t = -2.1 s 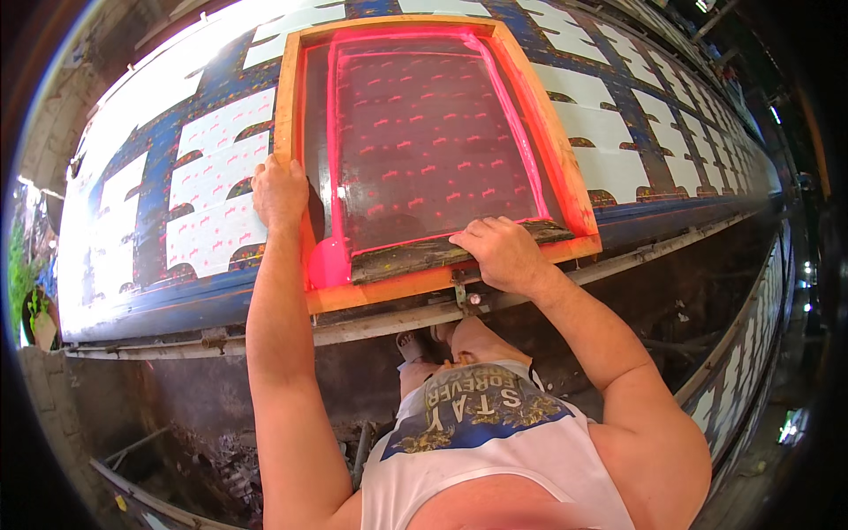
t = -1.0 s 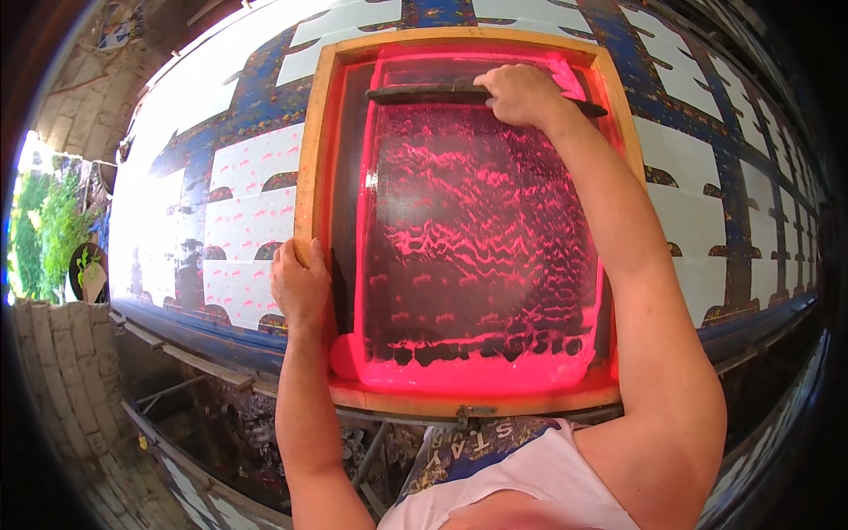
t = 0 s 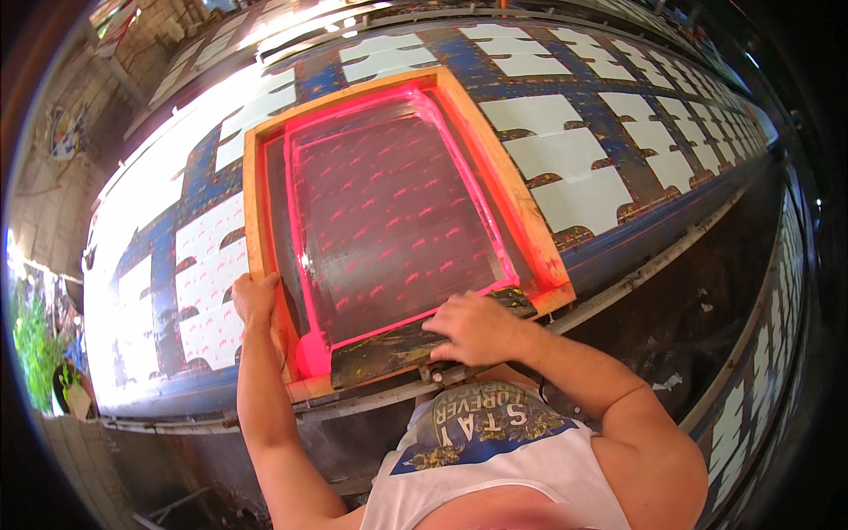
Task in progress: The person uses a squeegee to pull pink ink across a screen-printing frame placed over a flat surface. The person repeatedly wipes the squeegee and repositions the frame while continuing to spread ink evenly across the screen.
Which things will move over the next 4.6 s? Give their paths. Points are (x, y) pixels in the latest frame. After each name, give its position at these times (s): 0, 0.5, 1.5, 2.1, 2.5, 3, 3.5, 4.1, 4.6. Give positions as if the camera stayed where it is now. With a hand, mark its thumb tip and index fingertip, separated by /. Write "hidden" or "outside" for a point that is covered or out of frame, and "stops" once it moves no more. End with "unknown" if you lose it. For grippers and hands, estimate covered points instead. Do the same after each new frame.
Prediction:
wooden screen-printing frame with pink mesh: (387, 219) (395, 207) (550, 152) (534, 176) (553, 159) (557, 153) (551, 159) (544, 164) (554, 163)
dark paint-stained squeegee: (435, 338) (615, 258) (615, 258) (615, 258) (616, 240) (611, 221) (542, 108) (528, 104) (588, 198)
left hand: (272, 277)/(259, 282) (249, 259)/(235, 263) (445, 210)/(428, 212) (450, 217)/(429, 222) (470, 197)/(444, 198) (480, 185)/(448, 178) (470, 191)/(443, 188) (465, 193)/(438, 192) (465, 181)/(442, 183)
right hand: (438, 348)/(434, 316) (531, 236)/(535, 206) (645, 198)/(647, 176) (649, 220)/(648, 195) (631, 242)/(618, 236) (620, 220)/(605, 216) (546, 108)/(529, 106) (532, 104)/(518, 102) (593, 197)/(579, 195)

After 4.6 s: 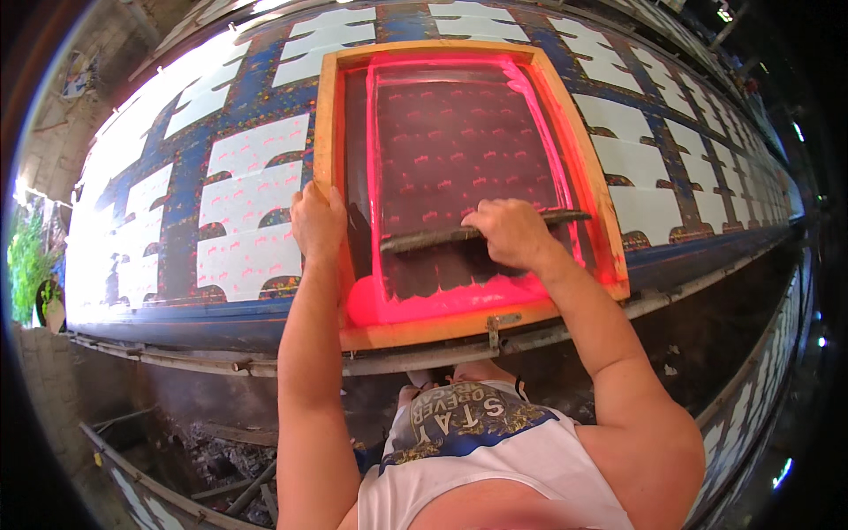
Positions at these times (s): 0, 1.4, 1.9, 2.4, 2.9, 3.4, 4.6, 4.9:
wooden screen-printing frame with pink mesh: (460, 179) (450, 175) (458, 178) (466, 168) (458, 165) (469, 162) (566, 157) (609, 169)
dark paint-stained squeegee: (486, 231) (453, 77) (466, 155) (483, 274) (469, 297) (645, 287) stops
left hand: (332, 189)/(313, 187) (325, 207)/(302, 197) (325, 195)/(302, 188) (331, 186)/(312, 185) (320, 185)/(294, 201) (312, 195)/(286, 213) (402, 190)/(391, 197) (481, 198)/(462, 204)
right hand: (490, 231)/(472, 225) (461, 76)/(447, 73) (480, 152)/(463, 149) (495, 284)/(480, 272) (518, 319)/(518, 294) (586, 196)/(591, 168) (661, 168)/(648, 157) (689, 187)/(676, 176)

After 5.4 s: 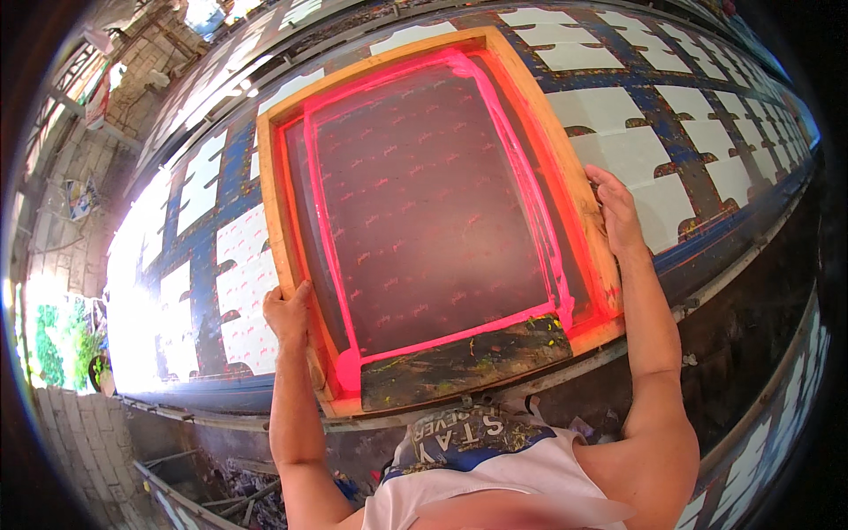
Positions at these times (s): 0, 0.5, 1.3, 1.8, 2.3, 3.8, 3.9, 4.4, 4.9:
wooden screen-printing frame with pink mesh: (431, 212) (442, 216) (433, 235) (434, 233) (432, 234) (434, 231) (433, 234) (433, 228) (429, 224)
dark paint-stained squeegee: (466, 364) (466, 364) (476, 313) (478, 314) (469, 317) (430, 192) (442, 222) (474, 338) (435, 188)
left hand: (306, 285)/(295, 291) (320, 282)/(309, 291) (322, 262)/(310, 259) (320, 262)/(306, 259) (317, 266)/(300, 261) (314, 269)/(300, 269) (313, 266)/(300, 265) (316, 261)/(303, 258) (314, 269)/(297, 267)
right hand: (600, 185)/(586, 168) (580, 235)/(582, 200) (490, 315)/(463, 306) (492, 312)/(463, 298) (476, 307)/(454, 297) (439, 190)/(425, 188) (450, 222)/(432, 219) (485, 337)/(464, 330) (446, 189)/(430, 190)

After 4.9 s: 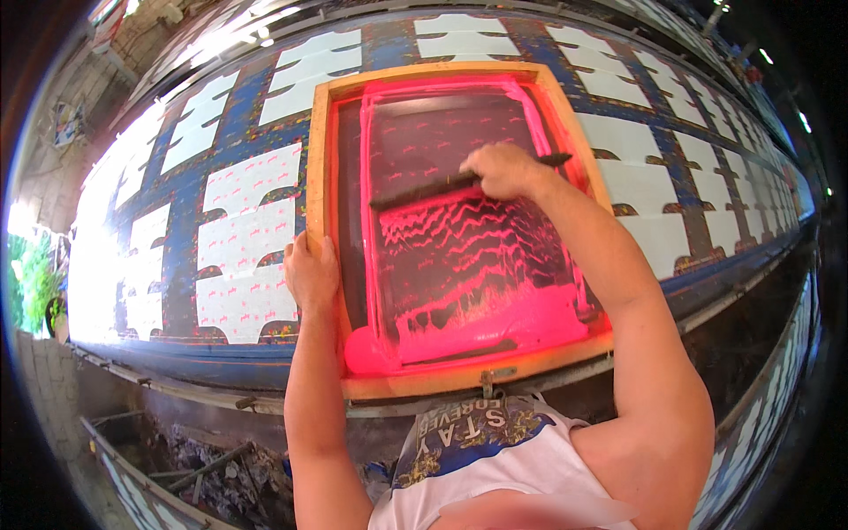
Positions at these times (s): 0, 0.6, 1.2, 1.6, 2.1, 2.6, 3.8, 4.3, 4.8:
wooden screen-printing frame with pink mesh: (457, 215) (452, 216) (462, 217) (464, 214) (457, 207) (473, 212) (570, 194) (623, 193) (633, 193)
dark paint-stained squeegee: (472, 180) (448, 101) (483, 258) (487, 337) (488, 355) stops
left hand: (325, 239)/(303, 233) (322, 245)/(300, 244) (328, 230)/(306, 235) (330, 227)/(308, 231) (314, 229)/(291, 243) (311, 235)/(287, 249) (400, 224)/(389, 226) (503, 223)/(481, 225) (524, 218)/(501, 222)
right hand: (485, 184)/(467, 181) (455, 102)/(437, 96) (496, 261)/(476, 253) (491, 345)/(481, 329) (553, 323)/(554, 301) (593, 251)/(607, 213) (663, 217)/(662, 197) (690, 225)/(692, 207) (696, 225)/(698, 206)

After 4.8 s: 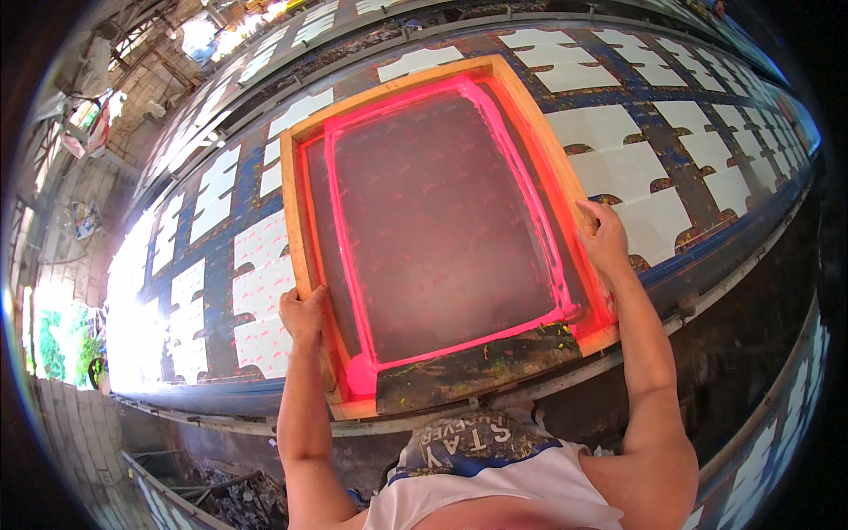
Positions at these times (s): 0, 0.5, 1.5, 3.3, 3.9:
dark paint-stained squeegee: (480, 370) (477, 362) (466, 228) (485, 345) (426, 163)
left hand: (320, 288)/(308, 293) (339, 284)/(323, 289) (333, 279)/(315, 275) (329, 274)/(313, 273) (325, 283)/(308, 281)
right hand: (581, 229)/(581, 201) (534, 374)/(509, 349) (470, 231)/(451, 228) (492, 351)/(471, 342) (431, 164)/(411, 162)

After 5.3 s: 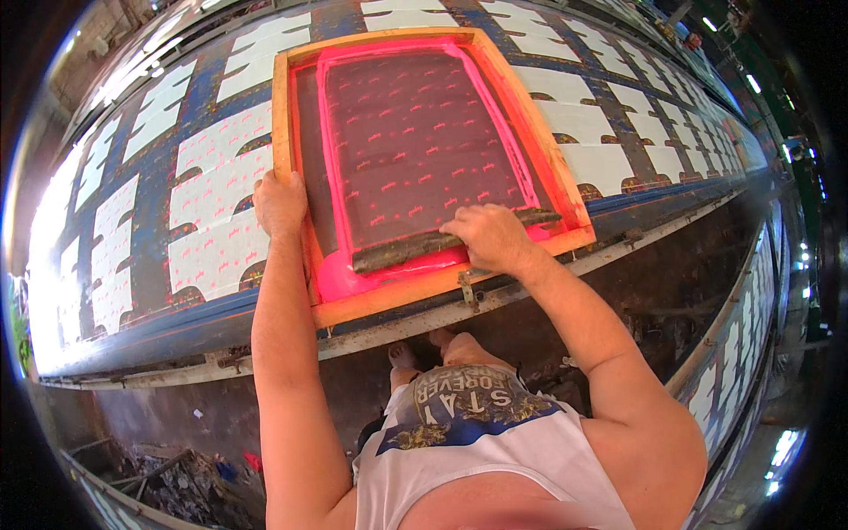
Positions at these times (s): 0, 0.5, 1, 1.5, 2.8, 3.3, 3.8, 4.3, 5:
wooden screen-printing frame with pink mesh: (417, 156) (416, 153) (428, 144) (425, 147) (569, 121) (575, 128) (563, 135) (573, 129) (560, 138)
dark paint-stained squeegee: (457, 238) (465, 264) (468, 264) (468, 264) (468, 264) (468, 264) (602, 227) (619, 202) (529, 76)
left hand: (293, 173)/(274, 175) (284, 174)/(263, 192) (274, 181)/(253, 204) (284, 200)/(263, 211) (465, 144)/(445, 147) (476, 147)/(456, 152) (488, 143)/(463, 148) (499, 133)/(473, 129) (490, 138)/(467, 138)
right hand: (469, 239)/(450, 230) (475, 283)/(468, 255) (536, 173)/(542, 143) (541, 160)/(538, 130) (635, 150)/(634, 129) (636, 153)/(636, 134) (642, 227)/(634, 211) (629, 208)/(615, 201) (552, 72)/(536, 67)

